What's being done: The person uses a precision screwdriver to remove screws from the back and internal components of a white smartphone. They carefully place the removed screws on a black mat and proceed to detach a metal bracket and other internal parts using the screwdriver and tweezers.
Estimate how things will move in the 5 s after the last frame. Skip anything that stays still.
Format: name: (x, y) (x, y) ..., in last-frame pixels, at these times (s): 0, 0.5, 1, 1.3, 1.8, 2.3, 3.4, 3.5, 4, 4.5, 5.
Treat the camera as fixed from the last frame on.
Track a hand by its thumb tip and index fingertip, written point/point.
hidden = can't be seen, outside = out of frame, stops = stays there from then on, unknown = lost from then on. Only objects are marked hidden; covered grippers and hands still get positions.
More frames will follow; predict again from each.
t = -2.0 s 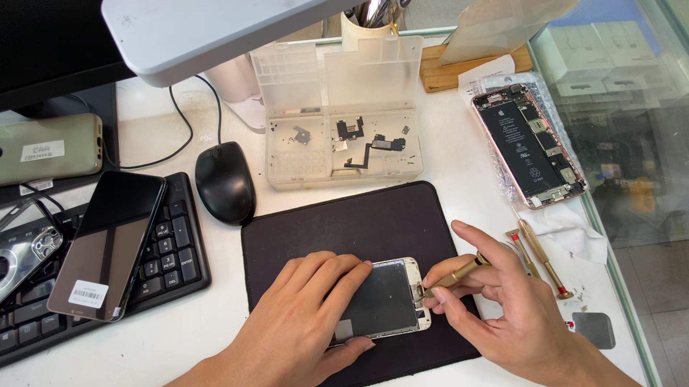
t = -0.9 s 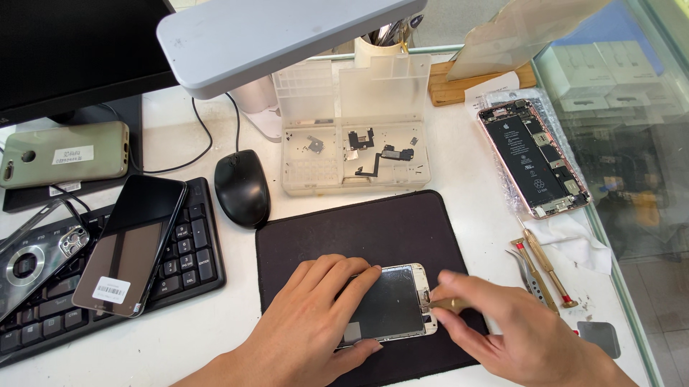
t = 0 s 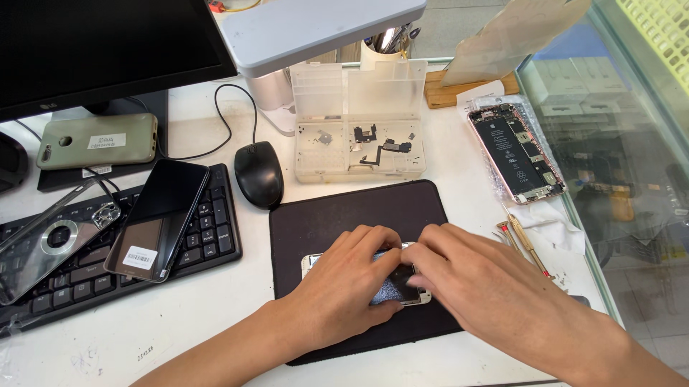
white phone screen assembly: (368, 279) (370, 285) (379, 292) (385, 298) (385, 296) (384, 295) (383, 292) (384, 292) (391, 294) stops
gold precision screwdriver with black cap: hidden hidden (466, 257) (483, 260) (468, 266) (464, 269) (457, 266) (470, 261) (489, 246) (507, 234) (513, 234)
left hand: (394, 311)/(400, 266) (408, 318)/(407, 280) (412, 290)/(410, 282) (411, 288)/(396, 287) (404, 292)/(377, 292) (403, 294)/(380, 292) (412, 300)/(386, 295) (413, 301)/(387, 296) (423, 288)/(416, 277) (383, 228)/(376, 221) (384, 214)/(383, 206)
right hand: (425, 291)/(423, 267) (436, 301)/(417, 257) (454, 273)/(449, 222) (474, 274)/(476, 223) (458, 285)/(453, 232) (454, 290)/(450, 250) (454, 283)/(438, 244) (461, 284)/(440, 225) (474, 262)/(467, 203) (492, 246)/(492, 191) (499, 247)/(501, 192)

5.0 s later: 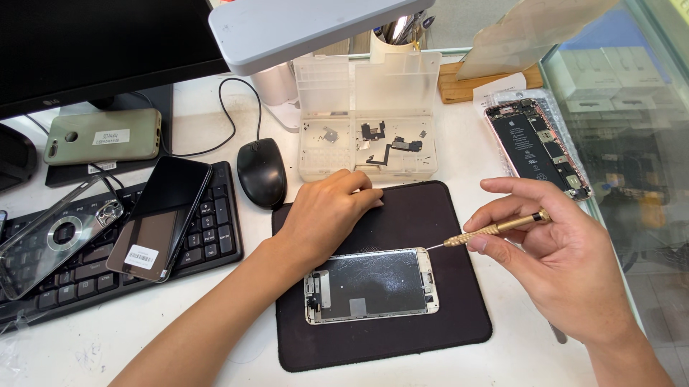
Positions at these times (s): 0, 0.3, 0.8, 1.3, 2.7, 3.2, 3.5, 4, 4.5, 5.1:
white phone screen assembly: (371, 286) (371, 286) (371, 286) (371, 286) (382, 282) (381, 282) (376, 282) (377, 275) (374, 274) (369, 272)
gold precision screwdriver with black cap: (495, 229) (498, 227) (497, 226) (502, 227) (533, 224) (464, 285) (502, 241) (471, 322) (464, 329) (442, 336)
small metal bracket: (427, 281) (427, 281) (427, 281) (427, 281) (427, 281) (432, 278) (448, 242) (428, 218) stops
left hand: (374, 207)/(374, 199) (365, 202)/(368, 192) (394, 217)/(386, 208) (360, 204)/(365, 198) (379, 333)/(375, 257) (378, 335)/(377, 258) (365, 324)/(377, 252) (342, 299)/(394, 271) (365, 326)/(407, 265) (366, 317)/(405, 261)
right hand: (480, 241)/(485, 187) (482, 239)/(491, 184) (480, 239)/(488, 183) (486, 241)/(493, 184) (517, 228)/(488, 237) (441, 301)/(437, 281) (457, 249)/(463, 248) (444, 317)/(442, 296) (444, 328)/(441, 312) (436, 338)/(420, 319)

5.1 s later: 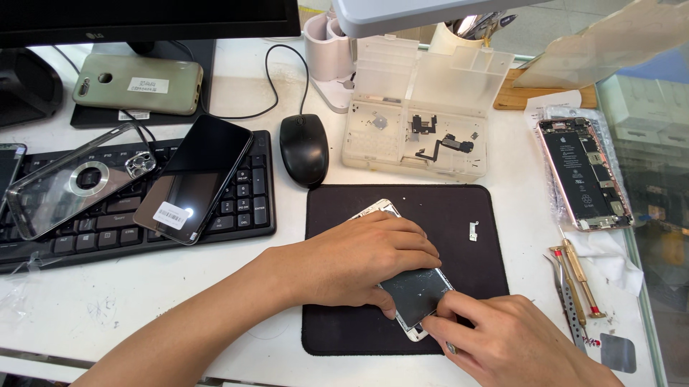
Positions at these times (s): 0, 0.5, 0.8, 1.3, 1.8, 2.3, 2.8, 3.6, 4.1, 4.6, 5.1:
white phone screen assembly: (401, 275) (400, 275) (401, 274) (391, 295) (387, 298) (384, 297) (383, 297) (383, 296) (395, 291) (390, 290) (388, 294)
gold precision screwdriver with black cap: (452, 347) (426, 324) (490, 325) (574, 333) (504, 341) (488, 332) (485, 321) (489, 321) (488, 316) (480, 306) (477, 315)
left hand: (384, 319)/(432, 268) (383, 320)/(431, 266) (383, 321)/(432, 266) (390, 343)/(409, 270) (393, 353)/(403, 273) (389, 351)/(398, 273) (390, 349)/(397, 271) (390, 348)/(395, 275) (396, 332)/(422, 262) (452, 355)/(473, 301) (457, 320)/(460, 311)
right hand: (445, 348)/(431, 327) (440, 335)/(446, 332) (459, 337)/(452, 313) (655, 322)/(566, 311) (484, 332)/(530, 306) (476, 330)/(501, 309) (475, 320)/(494, 299) (478, 322)/(497, 299) (491, 330)/(467, 297) (468, 309)/(458, 313) (462, 318)/(449, 320)

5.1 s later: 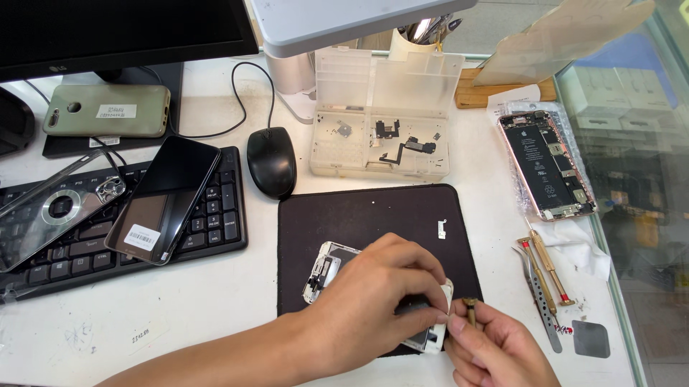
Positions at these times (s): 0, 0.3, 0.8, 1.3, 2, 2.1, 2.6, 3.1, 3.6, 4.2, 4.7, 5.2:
white phone screen assembly: (377, 299) (387, 323) (390, 321) (396, 320) (403, 306) (403, 309) (400, 310) (394, 301) (391, 298) hidden hidden (386, 287)
gold precision screwdriver with black cap: (470, 313) (475, 351) (478, 348) (480, 340) (589, 312) (564, 285) (470, 294) (441, 279) hidden hidden hidden hidden
left hand: (439, 321)/(442, 311) (423, 215)/(419, 215) (436, 208)/(438, 196) (357, 348)/(387, 260) (370, 310)/(392, 246) (372, 315)/(388, 250) (384, 318)/(381, 297) (387, 310)/(386, 292) (387, 305)/(383, 293) (381, 300)/(380, 288) (375, 292)/(375, 284) (383, 297)/(382, 281)
right hand: (455, 317)/(443, 319) (459, 355)/(451, 341) (458, 348)/(454, 341) (463, 344)/(457, 335) (657, 288)/(562, 269) (651, 270)/(541, 255) (422, 306)/(454, 225) (418, 300)/(453, 224) (396, 326)/(402, 294) (405, 328)/(390, 281) (398, 316)/(377, 267) (420, 302)/(390, 262)

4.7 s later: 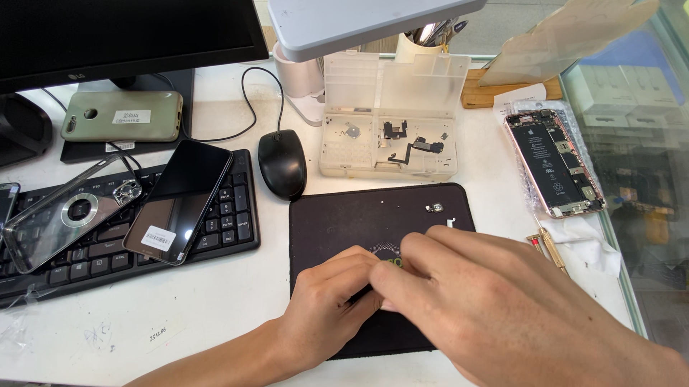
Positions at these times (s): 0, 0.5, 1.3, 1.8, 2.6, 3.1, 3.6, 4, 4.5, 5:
white phone screen assembly: hidden (397, 287) (410, 300) (404, 316) (412, 305) stops
gold precision screwdriver with black cap: hidden hidden (439, 257) (461, 260) (494, 265) (479, 292) (436, 312) hidden hidden hidden
left hand: (387, 292)/(387, 283) (394, 296)/(393, 281) (390, 306)/(386, 290) (383, 318)/(377, 306) (408, 320)/(398, 291) (416, 316)/(396, 306) (419, 314)/(396, 306) (405, 313)/(392, 304) (411, 312)/(390, 310) (417, 315)/(397, 305)
right hand: (411, 314)/(389, 267) (433, 301)/(402, 262) (447, 273)/(437, 246) (382, 229)/(346, 209) (488, 281)/(503, 196) (476, 301)/(516, 241) (439, 327)/(466, 296) (431, 369)/(449, 339) (444, 363)/(403, 310) (455, 336)/(413, 266)

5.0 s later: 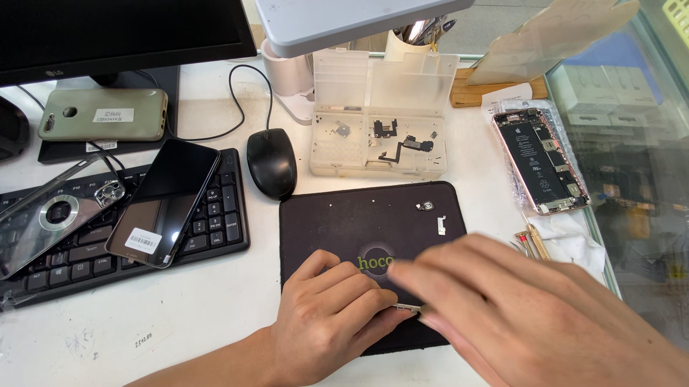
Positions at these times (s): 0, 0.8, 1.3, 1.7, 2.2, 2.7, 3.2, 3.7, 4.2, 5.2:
white phone screen assembly: (402, 306) (378, 323) (381, 323) (367, 303) (378, 297) (379, 301) (380, 298) (272, 285) (273, 285) (383, 299)
gold precision screwdriver with black cap: hidden (352, 215) (379, 224) (407, 234) (479, 283) (451, 283) (460, 308) hidden hidden hidden
left hand: (409, 313)/(389, 303) (379, 331)/(359, 315) (384, 332)/(361, 315) (372, 308)/(351, 296) (398, 312)/(368, 298) (398, 315)/(370, 301) (396, 307)/(369, 298) (388, 306)/(369, 296) (389, 311)/(370, 300) (394, 309)/(368, 298)
right hand: (447, 333)/(405, 264) (379, 237)/(359, 213) (375, 237)/(343, 206) (394, 243)/(388, 216) (457, 289)/(511, 229) (439, 299)/(466, 239) (415, 327)/(436, 301) (402, 352)/(404, 321) (409, 339)/(397, 301) (446, 326)/(427, 285)

